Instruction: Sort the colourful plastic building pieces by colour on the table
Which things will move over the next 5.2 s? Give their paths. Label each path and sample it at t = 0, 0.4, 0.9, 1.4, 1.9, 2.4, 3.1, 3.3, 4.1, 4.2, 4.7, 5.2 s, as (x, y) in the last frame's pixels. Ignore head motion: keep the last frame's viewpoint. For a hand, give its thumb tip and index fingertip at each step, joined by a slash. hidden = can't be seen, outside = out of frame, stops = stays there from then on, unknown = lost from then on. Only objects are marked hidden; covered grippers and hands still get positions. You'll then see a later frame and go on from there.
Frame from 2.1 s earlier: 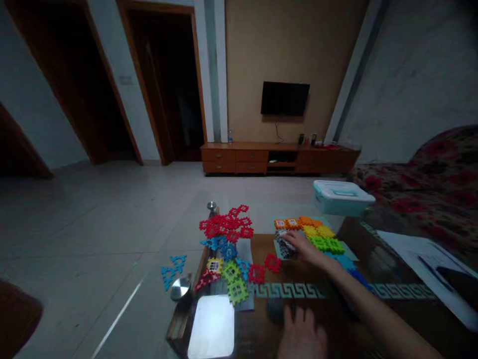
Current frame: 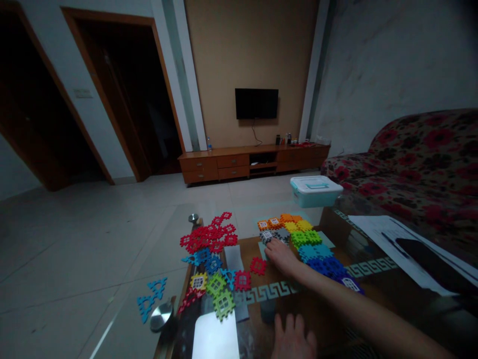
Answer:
grey square piece with white window: hidden (279, 249) (279, 248) (280, 248) (282, 249) (284, 249) (283, 248) (285, 248) (283, 248) (284, 248) (289, 246) (289, 246)
left hand: (307, 337)/(310, 336) (307, 338)/(311, 338) (310, 341)/(311, 336) (309, 341)/(308, 328) (309, 341)/(310, 335) (313, 345)/(313, 336) (311, 345)/(311, 330) (315, 348)/(311, 335) (315, 348)/(310, 333) (316, 349)/(310, 334) stops
right hand: (270, 255)/(268, 256) (282, 244)/(273, 240) (286, 242)/(278, 239) (275, 250)/(272, 252) (281, 251)/(278, 253) (288, 246)/(282, 245) (294, 251)/(284, 251) (295, 253)/(286, 248) (288, 251)/(281, 249) (282, 255)/(276, 256) (267, 254)/(263, 253) (260, 249)/(256, 251)

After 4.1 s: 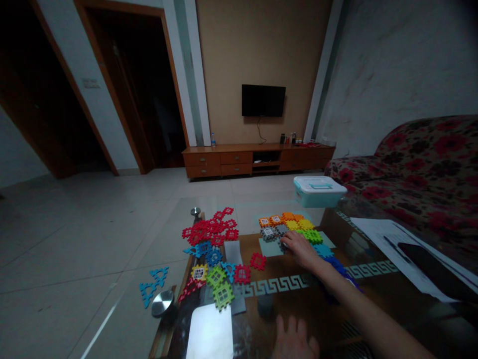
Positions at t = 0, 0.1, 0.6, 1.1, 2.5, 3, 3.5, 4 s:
green square piece: (223, 293) (223, 293) (223, 293) (223, 293) (225, 298) (246, 311) (247, 315) (279, 251)
green square piece: (216, 276) (216, 276) (216, 276) (216, 276) (219, 284) (220, 297) (223, 296) (225, 295)
left hand: (310, 342)/(305, 328) (311, 342)/(306, 329) (311, 342)/(305, 326) (314, 344)/(308, 330) (210, 295)/(218, 287) (215, 315)/(218, 298) (220, 311)/(226, 297) (222, 306)/(224, 295)
right hand: (288, 248)/(280, 246) (281, 252)/(275, 252) (267, 250)/(263, 249) (260, 245)/(256, 247) (234, 319)/(226, 319) (259, 319)/(248, 308) (256, 343)/(248, 307) (287, 251)/(284, 251)

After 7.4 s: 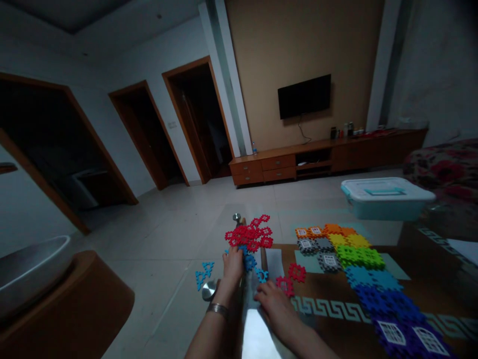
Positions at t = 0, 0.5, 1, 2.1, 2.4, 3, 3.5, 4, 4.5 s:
blue square piece: (249, 262) (260, 270) (269, 278) (306, 335) (309, 338) (397, 290) (395, 291) hidden hidden
blue square piece: (242, 251) (249, 265) hidden (268, 296) (268, 298) (275, 296) (276, 302) (324, 310) (373, 285)
left hand: (239, 257)/(244, 255) (244, 265)/(249, 259) (252, 281)/(258, 277) (260, 306)/(266, 288) (261, 310)/(265, 291) (265, 310)/(270, 291) (270, 319)/(273, 295) (320, 326)/(317, 287) (372, 304)/(370, 269)
right hand: (265, 303)/(254, 304) (265, 304)/(256, 309) (276, 293)/(267, 292) (316, 350)/(299, 324) (321, 354)/(302, 325) (419, 309)/(380, 271) (414, 306)/(380, 272) (406, 287)/(379, 259) (409, 281)/(383, 256)

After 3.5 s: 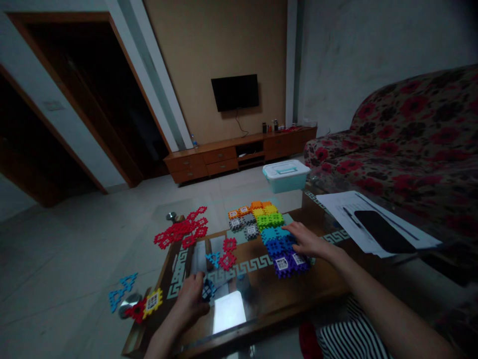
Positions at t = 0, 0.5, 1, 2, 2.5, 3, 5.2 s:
blue square piece: (208, 289) (244, 276) (275, 242) hidden hidden hidden hidden
red square piece with window: (227, 260) (227, 260) (227, 260) (229, 266) (225, 269) (230, 281) hidden
red triangle piece: (136, 311) (136, 311) (136, 311) (136, 311) hidden hidden (176, 297)
light blue triangle piece: (214, 259) (214, 259) (214, 259) (214, 259) (214, 259) (214, 259) (196, 267)
left hand: (200, 308)/(205, 284) (240, 291)/(240, 260) (274, 256)/(274, 231) (205, 279)/(213, 267) (139, 317)/(148, 302) (129, 317)/(135, 310) (174, 294)/(180, 285)
right hand: (297, 246)/(280, 231) (290, 236)/(277, 222) (292, 231)/(280, 219) (242, 280)/(232, 276) (224, 279)/(223, 268) (232, 293)/(230, 276) (184, 275)/(188, 265)

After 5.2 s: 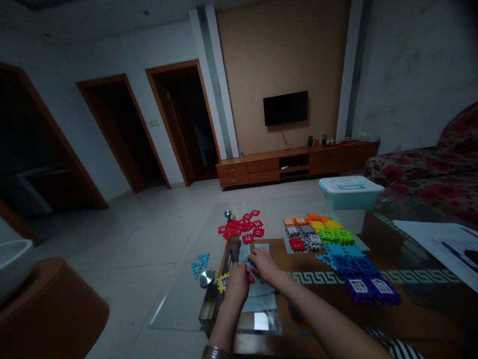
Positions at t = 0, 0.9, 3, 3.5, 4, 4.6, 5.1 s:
red triangle piece: (249, 276) (256, 268) stops
light blue triangle piece: (248, 261) (286, 285) hidden hidden hidden hidden hidden
light blue triangle piece: (204, 260) (207, 291) (277, 283) (279, 281) (279, 284) (281, 279) (279, 277)
light blue triangle piece: (196, 269) hidden (272, 287) (273, 285) (274, 286) (276, 282) (274, 280)
light blue triangle piece: (324, 258) (324, 258) hidden hidden hidden (303, 279) (296, 283)
left hand: (242, 274)/(245, 269) (215, 306)/(209, 294) (272, 316)/(276, 312) (273, 312)/(276, 311) (275, 314)/(277, 312) (283, 309)/(287, 312) (287, 299)/(297, 301)
right hand: (251, 261)/(252, 254) (294, 291)/(285, 282) (314, 252)/(310, 253) (325, 243)/(317, 243) (315, 257)/(307, 258) (315, 283)/(306, 271) (309, 286)/(292, 271)

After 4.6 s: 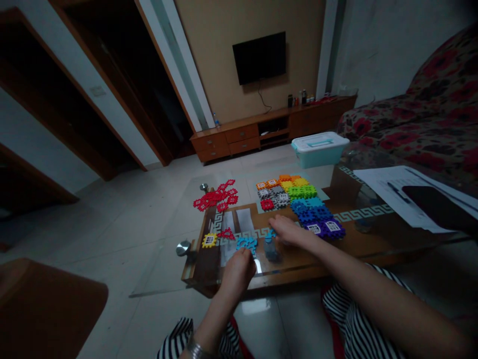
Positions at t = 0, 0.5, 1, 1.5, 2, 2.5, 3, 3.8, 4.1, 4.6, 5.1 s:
light blue triangle piece: (241, 243) (239, 242) (240, 242) (240, 242) (245, 239) (251, 246) (267, 239) (273, 240) (270, 233) (264, 222) (268, 212)
light blue triangle piece: (270, 235) (264, 239) (263, 239) (264, 240) (262, 243) (277, 247) (277, 237) (275, 214) (279, 210) stops
left hand: (249, 263)/(253, 264) (253, 254)/(262, 254) (254, 250)/(264, 251) (253, 251)/(261, 246) (244, 250)/(241, 236) (245, 254)/(250, 245) (263, 248)/(270, 239) (266, 245)/(273, 239) (276, 237)/(282, 232) (257, 224)/(263, 221) (265, 216)/(269, 213)
right hand: (279, 237)/(272, 228) (274, 240)/(260, 230) (267, 236)/(262, 236) (269, 244)/(256, 236) (266, 247)/(258, 241) (285, 247)/(277, 240) (288, 234)/(283, 234) (282, 211)/(276, 211) (289, 204)/(284, 206) (303, 200)/(298, 200) (305, 199)/(299, 199)

